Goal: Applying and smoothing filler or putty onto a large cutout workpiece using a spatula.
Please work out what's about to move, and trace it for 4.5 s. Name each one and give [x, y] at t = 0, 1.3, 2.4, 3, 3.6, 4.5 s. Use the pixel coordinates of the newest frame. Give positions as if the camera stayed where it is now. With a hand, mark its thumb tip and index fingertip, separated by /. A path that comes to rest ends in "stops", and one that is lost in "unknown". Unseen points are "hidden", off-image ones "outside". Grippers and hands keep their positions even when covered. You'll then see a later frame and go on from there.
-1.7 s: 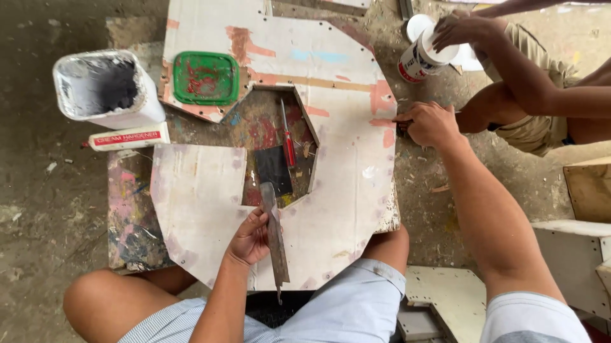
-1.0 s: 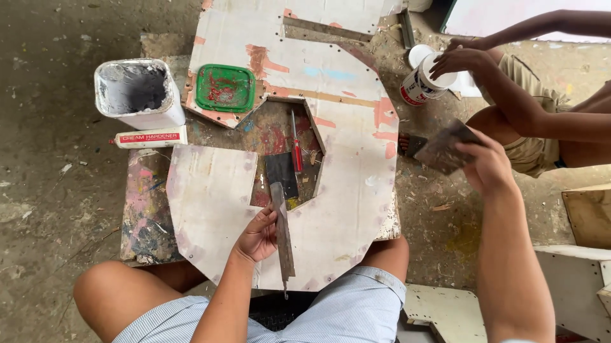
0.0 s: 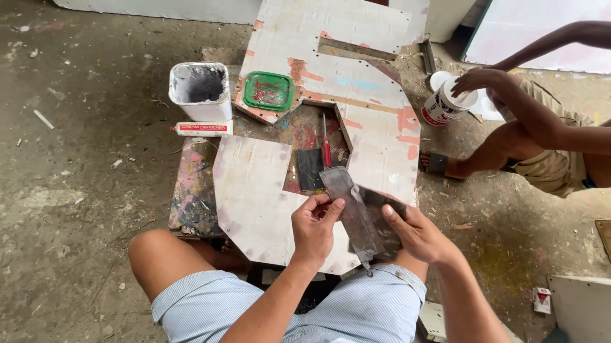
long narrow metal spatula blade: [350, 212] [346, 240] [263, 190] stops
wide dark metal scraper: [381, 221] [386, 218] [424, 113] [418, 122] [419, 121] [445, 148]
left hand: [343, 200]/[338, 202] [348, 226]/[343, 233] [256, 171]/[260, 168] stops
right hand: [390, 218]/[371, 219] [404, 197]/[401, 189] [436, 116]/[419, 109] [428, 128]/[414, 120] [431, 125]/[414, 119] [443, 155]/[435, 140]

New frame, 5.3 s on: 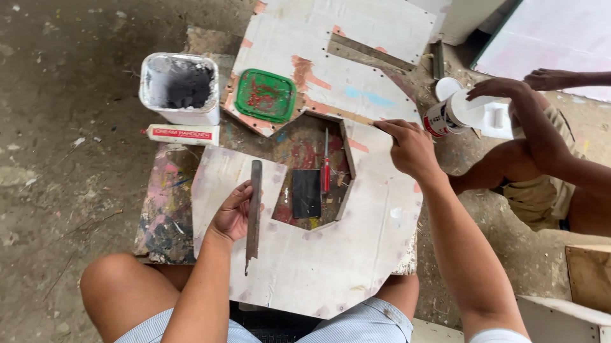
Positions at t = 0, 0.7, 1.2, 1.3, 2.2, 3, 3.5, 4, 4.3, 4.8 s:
long narrow metal spatula blade: [254, 212] [243, 207] [301, 224] [323, 238] [306, 260] [296, 254] [244, 286] [252, 282] [259, 330] [249, 279]
wide dark metal scraper: [388, 129] [381, 206] [412, 250] [394, 244] [363, 285] [332, 268] [367, 237] [325, 287] [306, 248] [354, 232]
left hand: [251, 190]/[255, 185] [239, 189]/[242, 185] [289, 208]/[287, 206] [309, 219]/[307, 219] [291, 239]/[287, 245] [291, 266]/[291, 250] [253, 242]/[271, 248] [245, 227]/[257, 251] [289, 264]/[298, 264] [214, 233]/[236, 264]
right hand: [395, 135]/[376, 123] [378, 215]/[376, 192] [437, 259]/[444, 234] [423, 254]/[420, 238] [373, 276]/[346, 256] [339, 245]/[337, 237] [385, 207]/[384, 213] [312, 245]/[319, 249] [308, 215]/[311, 220] [396, 235]/[381, 229]

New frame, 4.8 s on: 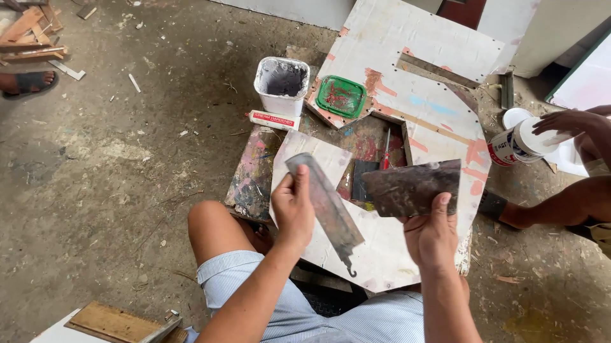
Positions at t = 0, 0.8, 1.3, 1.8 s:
long narrow metal spatula blade: [326, 205] [385, 190] [422, 239] [330, 204]
wide dark metal scraper: [412, 189] [422, 231] outside hidden
left hand: [306, 164]/[317, 193] [370, 162]/[363, 187] [425, 207]/[414, 227] [313, 180]/[318, 203]
right hand: [451, 193]/[437, 186] [418, 225]/[421, 205] [532, 232]/[536, 248] [517, 212]/[558, 128]

